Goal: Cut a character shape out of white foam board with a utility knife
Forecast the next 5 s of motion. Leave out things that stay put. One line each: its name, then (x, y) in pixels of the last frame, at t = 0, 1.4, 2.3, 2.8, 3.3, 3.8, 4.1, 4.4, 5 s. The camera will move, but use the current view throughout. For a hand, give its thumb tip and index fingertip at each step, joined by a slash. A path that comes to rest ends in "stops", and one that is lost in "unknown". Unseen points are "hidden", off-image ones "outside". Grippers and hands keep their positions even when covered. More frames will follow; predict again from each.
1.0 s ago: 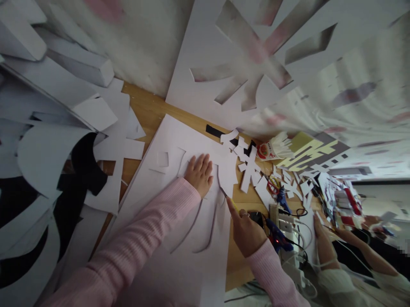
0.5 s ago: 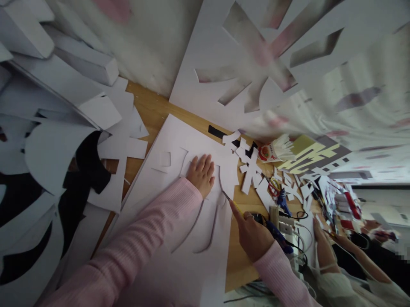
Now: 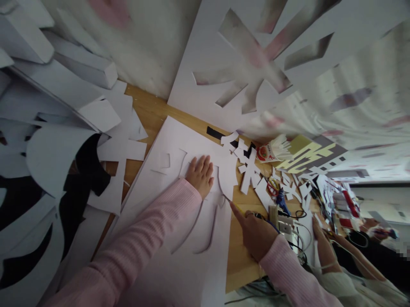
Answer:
yellow and black utility knife: (240, 211) hidden (247, 239) (239, 237) (232, 235) (231, 234) (228, 235) (226, 235) (227, 239)
left hand: (213, 178)/(212, 163) (228, 191)/(223, 183) (227, 190)/(228, 179) stops

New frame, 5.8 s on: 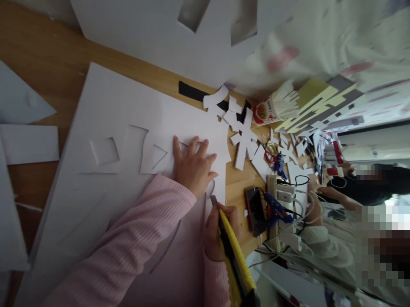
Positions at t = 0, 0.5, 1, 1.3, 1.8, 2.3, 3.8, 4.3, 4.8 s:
yellow and black utility knife: (233, 252) (256, 258) (266, 217) (263, 213) (267, 213) (262, 215) (250, 218) (261, 208) (256, 203)
left hand: (217, 171)/(216, 158) (217, 172)/(217, 158) (211, 187)/(216, 158) (213, 201)/(216, 155) (211, 198)/(216, 155) stops
right hand: (215, 206)/(215, 210) (237, 213)/(239, 216) (238, 194)/(230, 199) (232, 192)/(228, 196) (224, 195)/(225, 194) (222, 196)/(222, 195) (221, 202)/(220, 201) (231, 199)/(231, 197) (239, 179)/(230, 172)

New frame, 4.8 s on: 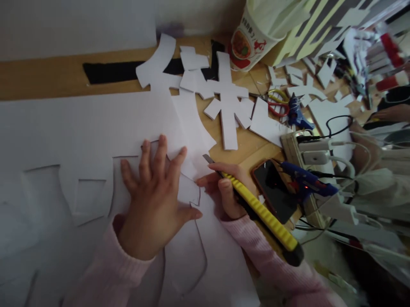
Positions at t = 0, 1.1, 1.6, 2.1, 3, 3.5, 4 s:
yellow and black utility knife: (256, 210) hidden hidden (255, 203) (250, 199) (224, 192) hidden
left hand: (197, 204)/(184, 151) (200, 204)/(200, 207) (256, 284)/(250, 275) (148, 155)/(152, 138) (126, 143)/(139, 135) (126, 144)/(140, 137) (125, 145)/(140, 140)

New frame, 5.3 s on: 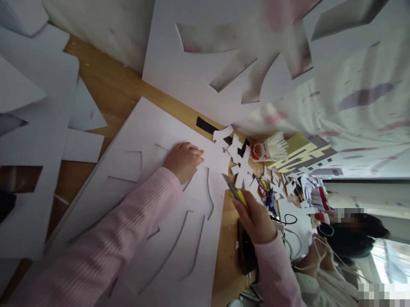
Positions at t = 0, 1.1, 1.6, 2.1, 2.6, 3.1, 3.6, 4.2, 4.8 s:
yellow and black utility knife: (239, 196) (224, 173) (224, 171) (227, 171) (226, 170) (219, 168) (244, 171) (290, 230) (232, 203)
right hand: (237, 200)/(234, 194) (223, 175)/(224, 171) (224, 174)/(227, 170) (229, 174)/(233, 173) (232, 172)/(234, 174) (232, 170)/(229, 175) (236, 177)/(235, 166) (285, 217)/(262, 213) (224, 180)/(222, 178)

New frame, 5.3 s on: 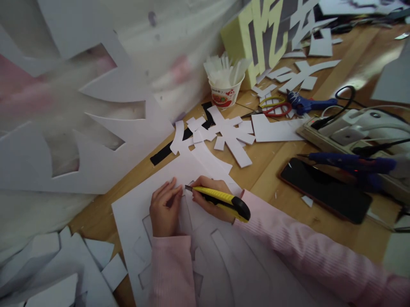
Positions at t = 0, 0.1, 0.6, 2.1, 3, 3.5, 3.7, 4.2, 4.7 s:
yellow and black utility knife: (219, 199) (219, 200) (216, 203) (226, 218) (238, 236) (246, 226) (244, 227) (250, 237) (254, 241)
left hand: (181, 190)/(183, 187) (181, 190)/(183, 187) (180, 189)/(182, 186) (179, 189)/(182, 186) (179, 190)/(182, 188) (184, 195)/(182, 190) (197, 213)/(185, 188) (203, 220)/(187, 183) (206, 215)/(187, 182)
right hand: (194, 193)/(191, 191) (194, 194)/(192, 192) (190, 197)/(191, 196) (198, 208)/(197, 206) (208, 222)/(205, 217) (214, 217)/(212, 214) (211, 219)/(210, 216) (216, 218)/(207, 218) (216, 219)/(212, 223)

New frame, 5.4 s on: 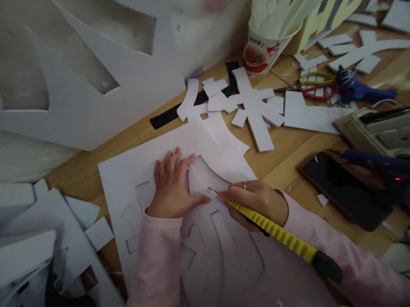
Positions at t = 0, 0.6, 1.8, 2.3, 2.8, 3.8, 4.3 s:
yellow and black utility knife: (274, 232) (284, 245) (308, 247) (302, 192) outside (334, 273) (292, 267)
right hand: (227, 202)/(219, 202) (231, 211)/(228, 209) (243, 203)/(238, 208) (244, 175)/(254, 180) (286, 242)/(293, 243) (276, 239)/(276, 235) (241, 234)/(242, 230)

